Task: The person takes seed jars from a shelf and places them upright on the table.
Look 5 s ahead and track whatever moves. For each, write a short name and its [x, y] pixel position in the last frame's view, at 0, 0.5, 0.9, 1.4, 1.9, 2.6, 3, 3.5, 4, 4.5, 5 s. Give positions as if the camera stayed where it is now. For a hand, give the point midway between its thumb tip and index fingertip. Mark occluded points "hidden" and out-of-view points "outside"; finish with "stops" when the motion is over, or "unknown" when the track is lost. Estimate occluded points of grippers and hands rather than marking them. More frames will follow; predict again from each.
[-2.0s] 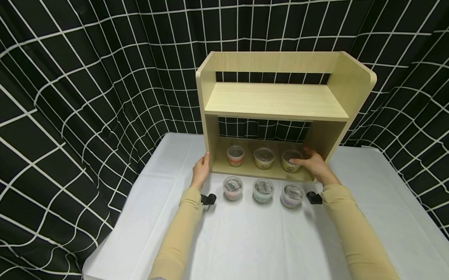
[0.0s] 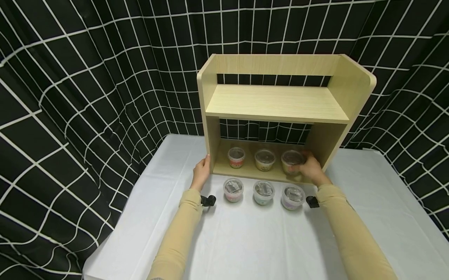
wide clear seed jar with lid: [292, 162] [289, 154] [281, 153] [270, 162] [253, 182] [238, 204] [235, 209] [234, 211] stops
right hand: [299, 161] [297, 152] [291, 152] [279, 161] [261, 183] [246, 203] [243, 208] [241, 212] stops

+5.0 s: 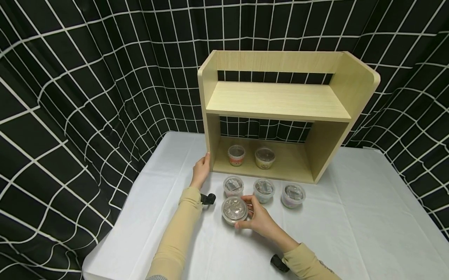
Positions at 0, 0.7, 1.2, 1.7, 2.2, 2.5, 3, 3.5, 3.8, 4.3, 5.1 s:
right hand: [242, 212] [244, 207] [252, 192] [273, 161] [280, 150] [278, 148] [274, 151] [273, 155] [272, 155] [271, 156] [275, 152]

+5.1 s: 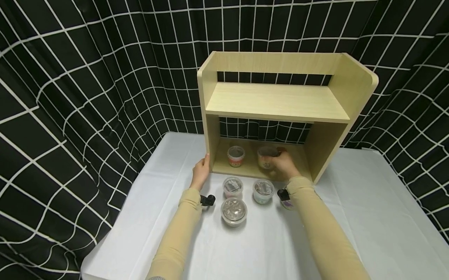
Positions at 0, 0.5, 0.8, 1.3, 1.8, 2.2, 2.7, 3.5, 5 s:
clear seed jar with yellow label: [267, 157] [263, 154] [262, 158] [267, 164] [269, 178] [270, 192] [270, 205] [266, 213] [265, 215]
right hand: [274, 153] [271, 150] [271, 154] [274, 163] [278, 177] [280, 191] [279, 203] [274, 213] [273, 214]

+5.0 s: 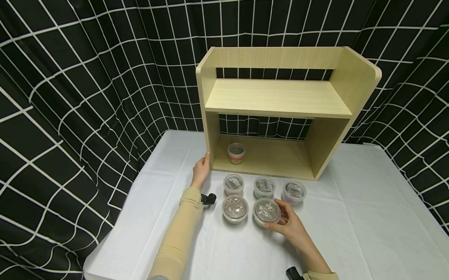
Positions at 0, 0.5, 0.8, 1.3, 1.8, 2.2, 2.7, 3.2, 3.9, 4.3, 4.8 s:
right hand: [274, 212] [278, 204] [280, 192] [278, 164] [259, 150] [252, 147] [248, 148] [245, 151] [240, 154] stops

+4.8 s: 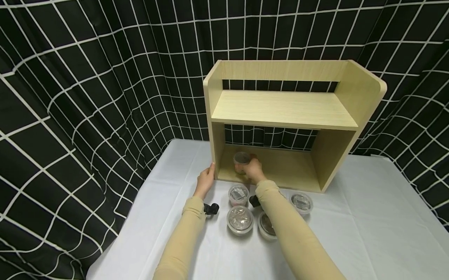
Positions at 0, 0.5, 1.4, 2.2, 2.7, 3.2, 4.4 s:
clear seed jar with red label: [242, 162] [245, 152] [261, 157] [282, 181] [298, 202] [305, 222] [304, 229]
right hand: [246, 161] [249, 152] [269, 154] [290, 179] [306, 201] [313, 220] [312, 229]

